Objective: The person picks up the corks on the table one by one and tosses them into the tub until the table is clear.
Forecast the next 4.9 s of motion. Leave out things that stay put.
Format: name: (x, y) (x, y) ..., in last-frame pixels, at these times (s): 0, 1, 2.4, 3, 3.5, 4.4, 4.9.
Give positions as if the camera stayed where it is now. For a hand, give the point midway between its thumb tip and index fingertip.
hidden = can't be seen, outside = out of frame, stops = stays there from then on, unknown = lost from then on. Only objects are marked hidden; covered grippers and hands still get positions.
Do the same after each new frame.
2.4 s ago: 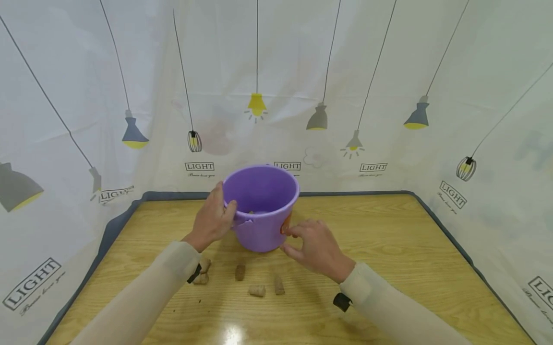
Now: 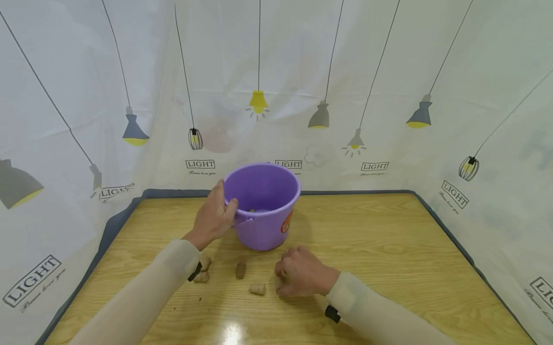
tan cork: (279, 283) (280, 280) (280, 260) (280, 246) (279, 231) (278, 216) (279, 201)
right hand: (281, 281) (282, 277) (280, 259) (280, 248) (278, 234) (278, 219) (278, 205)

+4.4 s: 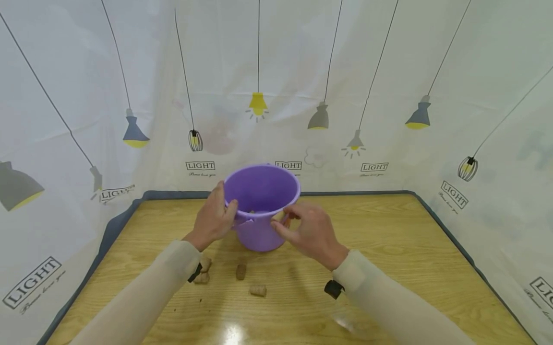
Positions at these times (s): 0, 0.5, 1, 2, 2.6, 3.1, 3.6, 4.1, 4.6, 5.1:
tan cork: (278, 217) (279, 202) (276, 193) hidden hidden hidden hidden hidden hidden hidden
right hand: (278, 220) (278, 205) (276, 195) (275, 192) (286, 184) (290, 178) stops

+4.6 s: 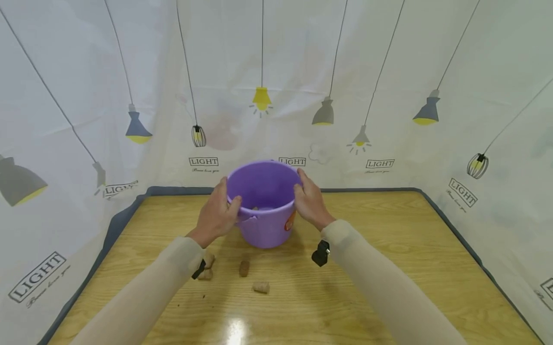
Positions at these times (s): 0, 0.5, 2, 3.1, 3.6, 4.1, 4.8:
tan cork: (210, 261) (210, 261) (210, 261) (210, 262) hidden hidden (211, 241)
left hand: (235, 185) (236, 185) (222, 208) (211, 252) (211, 256) (210, 256) (211, 243)

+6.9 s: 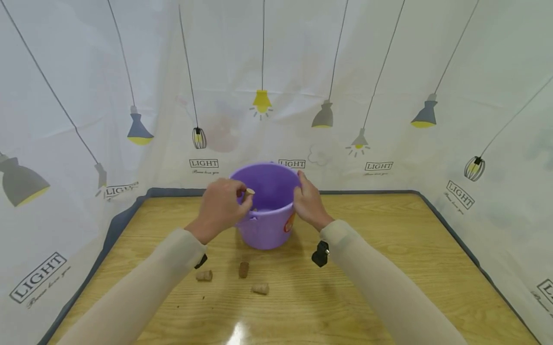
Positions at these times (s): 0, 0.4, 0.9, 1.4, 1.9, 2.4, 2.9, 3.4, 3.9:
left hand: (250, 197) (256, 198) (259, 191) (254, 192) (245, 195) (233, 201) (224, 211) (220, 224) (220, 235)

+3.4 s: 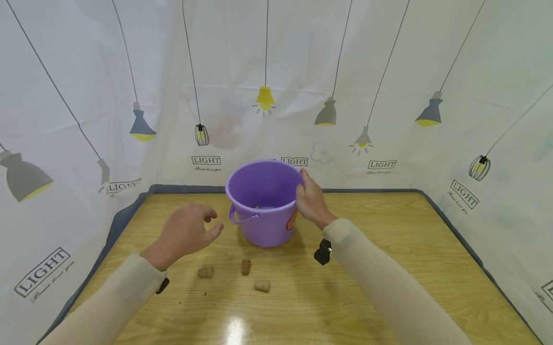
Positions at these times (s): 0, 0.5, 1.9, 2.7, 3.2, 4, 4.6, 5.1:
tan cork: (206, 272) (206, 272) (206, 272) (208, 272) (209, 269) (214, 250) (218, 233) (223, 220)
left hand: (223, 221) (222, 232) (211, 267) (208, 265) (209, 264) (219, 251) (225, 235) (228, 221)

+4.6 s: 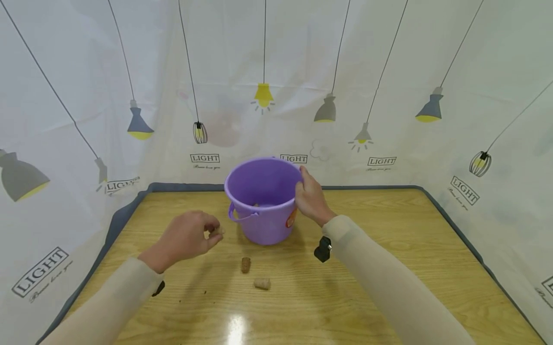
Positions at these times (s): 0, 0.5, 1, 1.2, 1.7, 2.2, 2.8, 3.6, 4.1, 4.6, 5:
tan cork: (217, 232) (222, 218) (233, 200) (238, 194) (249, 189) (255, 187) (256, 189) hidden hidden hidden hidden
left hand: (224, 234) (228, 220) (237, 206) (242, 200) (251, 194) (259, 191) (260, 193) (264, 187) (261, 188) (259, 195) (258, 200)

